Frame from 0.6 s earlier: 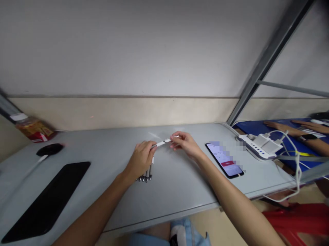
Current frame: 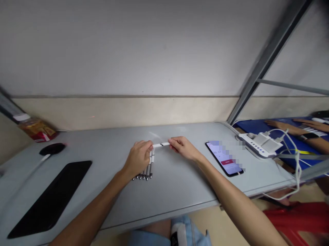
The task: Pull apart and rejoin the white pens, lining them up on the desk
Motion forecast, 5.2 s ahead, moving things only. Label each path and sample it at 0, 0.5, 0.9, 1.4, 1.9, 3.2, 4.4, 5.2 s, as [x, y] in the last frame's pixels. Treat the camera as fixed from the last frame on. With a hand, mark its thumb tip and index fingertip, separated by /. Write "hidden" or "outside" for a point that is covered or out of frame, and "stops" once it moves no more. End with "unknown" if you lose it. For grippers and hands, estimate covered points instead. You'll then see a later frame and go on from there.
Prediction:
left hand: [149, 148]/[151, 153] [152, 147]/[152, 154] [155, 148]/[155, 153] [157, 150]/[158, 150] [156, 149]/[157, 151] [156, 149]/[157, 151] [155, 149]/[157, 151] [154, 149]/[155, 153]
right hand: [169, 141]/[173, 150] [168, 145]/[166, 143] [170, 147]/[169, 147] [168, 149]/[166, 142] [174, 146]/[168, 146] [168, 149]/[167, 144] [170, 148]/[170, 146] [168, 146]/[170, 150]

